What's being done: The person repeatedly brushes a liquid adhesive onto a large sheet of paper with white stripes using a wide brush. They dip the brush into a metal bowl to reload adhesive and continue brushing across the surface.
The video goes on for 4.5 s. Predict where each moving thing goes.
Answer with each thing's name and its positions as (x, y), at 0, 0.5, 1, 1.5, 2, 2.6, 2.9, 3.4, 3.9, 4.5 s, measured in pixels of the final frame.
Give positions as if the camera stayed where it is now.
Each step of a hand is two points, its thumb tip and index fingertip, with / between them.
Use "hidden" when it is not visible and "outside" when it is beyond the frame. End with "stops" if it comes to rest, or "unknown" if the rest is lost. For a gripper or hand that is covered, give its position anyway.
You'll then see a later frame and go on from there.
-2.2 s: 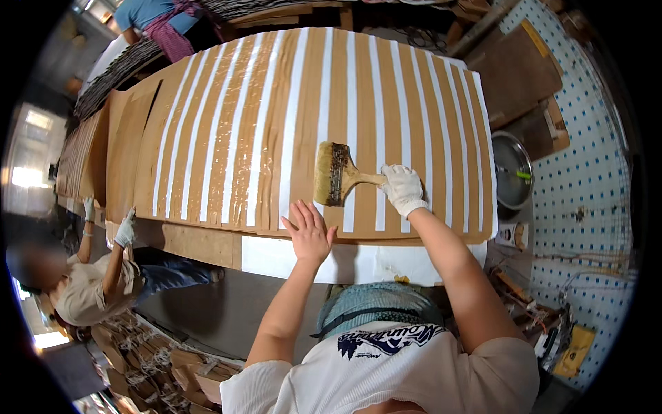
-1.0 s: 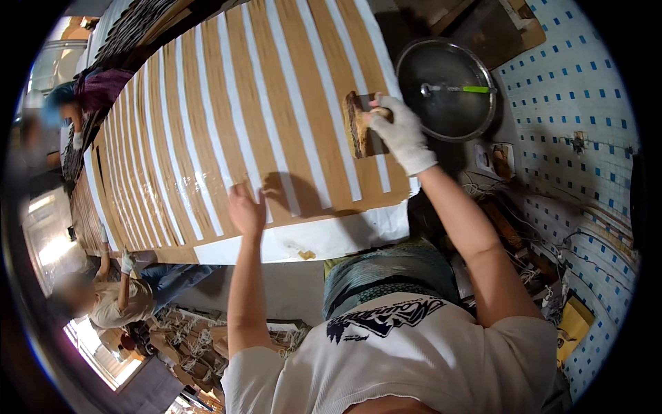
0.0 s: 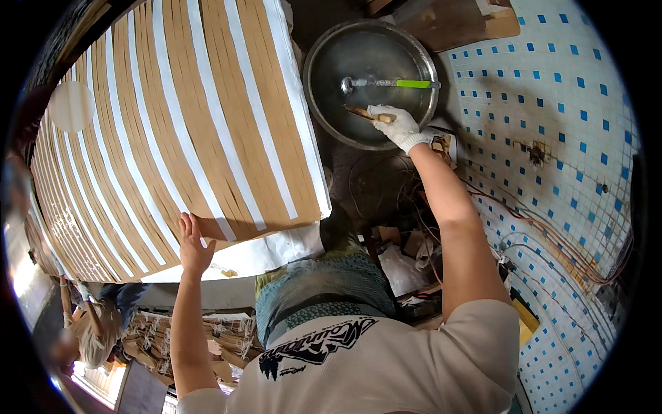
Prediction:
wide wooden-handled brush: (368, 115) (405, 114) (398, 86) (162, 161) (76, 238) (56, 149) (50, 104) (67, 204) (81, 243) (115, 281)
left hand: (212, 241)/(190, 212) (220, 238)/(193, 211) (225, 237)/(210, 209) (187, 272)/(176, 261) (130, 282)/(117, 275) (137, 288)/(129, 277) (137, 291)/(135, 281) (135, 290)/(127, 276) (130, 291)/(112, 282) (118, 274)/(114, 266)
right hand: (374, 123)/(371, 111) (427, 108)/(417, 111) (428, 94)/(414, 96) (153, 170)/(167, 145) (72, 241)/(70, 226) (55, 152)/(57, 140) (51, 107)/(51, 93) (70, 204)/(62, 199) (85, 249)/(82, 238) (118, 277)/(113, 272)

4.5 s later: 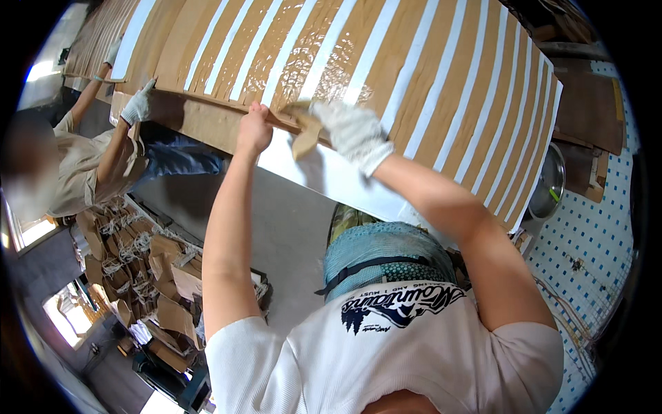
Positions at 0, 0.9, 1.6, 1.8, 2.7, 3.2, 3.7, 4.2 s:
wide wooden-handled brush: (305, 122) (388, 77) outside outside (410, 100) (400, 117) (363, 9) outside
left hand: (263, 120)/(263, 108) (305, 132)/(274, 126) (305, 147)/(255, 120) (302, 153)/(253, 120) (308, 132)/(255, 107) (316, 129)/(259, 105) (312, 135)/(259, 110) (305, 154)/(251, 126)
right hand: (328, 124)/(325, 113) (390, 86)/(395, 83) outside outside (415, 113)/(414, 101) (392, 135)/(408, 142) (371, 25)/(383, 27) outside

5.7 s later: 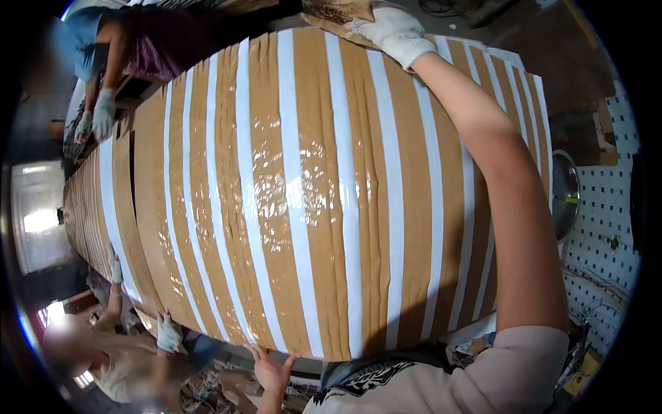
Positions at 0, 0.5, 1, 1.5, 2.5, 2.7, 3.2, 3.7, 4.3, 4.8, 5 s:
wide wooden-handled brush: (341, 12) (347, 330) (369, 357) (382, 353) (349, 247) (268, 155) (303, 55) (238, 93) (427, 168) (189, 212) (224, 220)
left hand: (299, 357)/(249, 341) (297, 348)/(252, 338) (299, 340)/(248, 331) (301, 342)/(248, 332) (271, 345)/(240, 337) (274, 344)/(243, 337) (267, 343)/(242, 338) (268, 343)/(246, 340) (266, 336)/(244, 332) stops
right hand: (345, 23)/(368, 19) (356, 332)/(355, 322) (374, 347)/(370, 341) (392, 349)/(383, 344) (340, 252)/(352, 241) (253, 152)/(272, 156) (294, 47)/(306, 47) (224, 107)/(250, 114) (432, 161)/(442, 153) (189, 236)/(208, 226) (221, 241)/(244, 235)

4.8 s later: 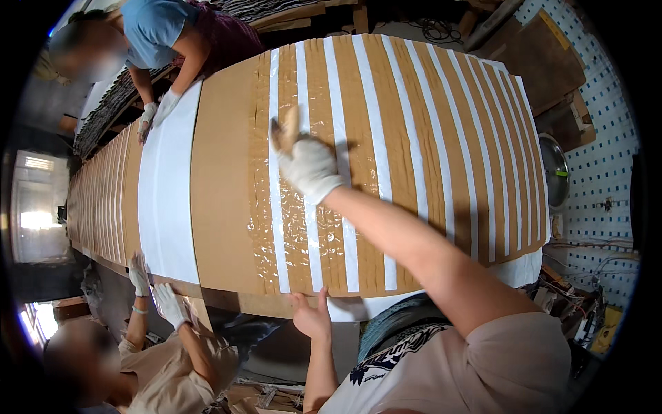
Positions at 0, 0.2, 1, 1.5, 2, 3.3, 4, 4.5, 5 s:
wide wooden-handled brush: (284, 135) (317, 143) (303, 201) (474, 221) (310, 245) (493, 211) (432, 260) (492, 246) (560, 199)
left hand: (324, 289)/(297, 292) (321, 289)/(292, 289) (327, 283)/(295, 285) (328, 307)/(306, 296) (306, 308)/(296, 289) (351, 302)/(341, 281) (359, 309)/(351, 285) (379, 296)/(359, 288) (397, 291)/(367, 286)
right hand: (281, 155)/(295, 152) (312, 160)/(328, 161) (296, 219)/(315, 215) (475, 216)/(476, 214) (305, 263)/(317, 258) (497, 225)/(499, 218) (444, 262)/(435, 256) (495, 249)/(491, 235) (563, 198)/(559, 202)

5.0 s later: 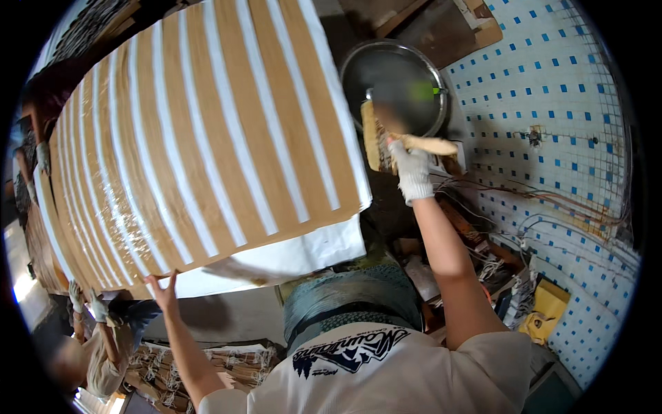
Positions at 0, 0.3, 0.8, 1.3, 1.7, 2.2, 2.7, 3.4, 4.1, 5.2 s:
wide wooden-handled brush: (389, 139) (398, 112) (404, 112) (397, 95) (152, 167) (116, 70) (116, 51) (119, 67) (157, 254) (165, 242)
left hand: (173, 273)/(154, 271) (168, 279)/(145, 278) (172, 287)/(149, 285) (187, 262)/(152, 268) (190, 265)/(155, 271) (194, 271)/(158, 275) (197, 279)/(158, 279) (198, 282)/(159, 281) (195, 271)/(158, 276) (161, 272)/(145, 270)
right hand: (390, 139)/(393, 143) (399, 114)/(403, 112) (408, 115)/(411, 117) (409, 94)/(401, 92) (151, 181)/(152, 163) (108, 79)/(120, 79) (112, 59)/(123, 49) (116, 75)/(132, 59) (154, 233)/(144, 232) (173, 243)/(167, 235)

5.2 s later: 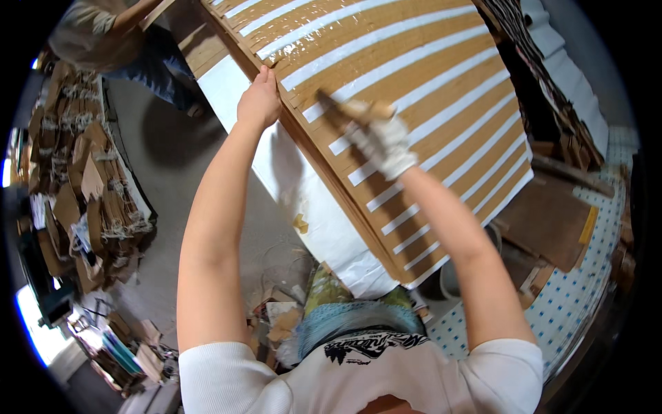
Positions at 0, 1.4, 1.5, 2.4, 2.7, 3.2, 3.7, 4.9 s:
wide wooden-handled brush: (346, 112) (431, 97) (460, 73) (494, 80) (496, 71) (493, 98) (382, 175) (450, 137)
left hand: (276, 96)/(268, 70) (271, 125)/(250, 72) (267, 126)/(246, 73) (260, 133)/(232, 82) (262, 127)/(235, 79) (267, 120)/(246, 75) (285, 112)/(253, 69) (305, 144)/(274, 87)
right hand: (352, 126)/(355, 114) (444, 96)/(443, 111) (468, 75)/(455, 101) (494, 86)/(494, 89) (495, 81)/(499, 86) (489, 104)/(487, 113) (396, 181)/(397, 178) (446, 145)/(446, 157)

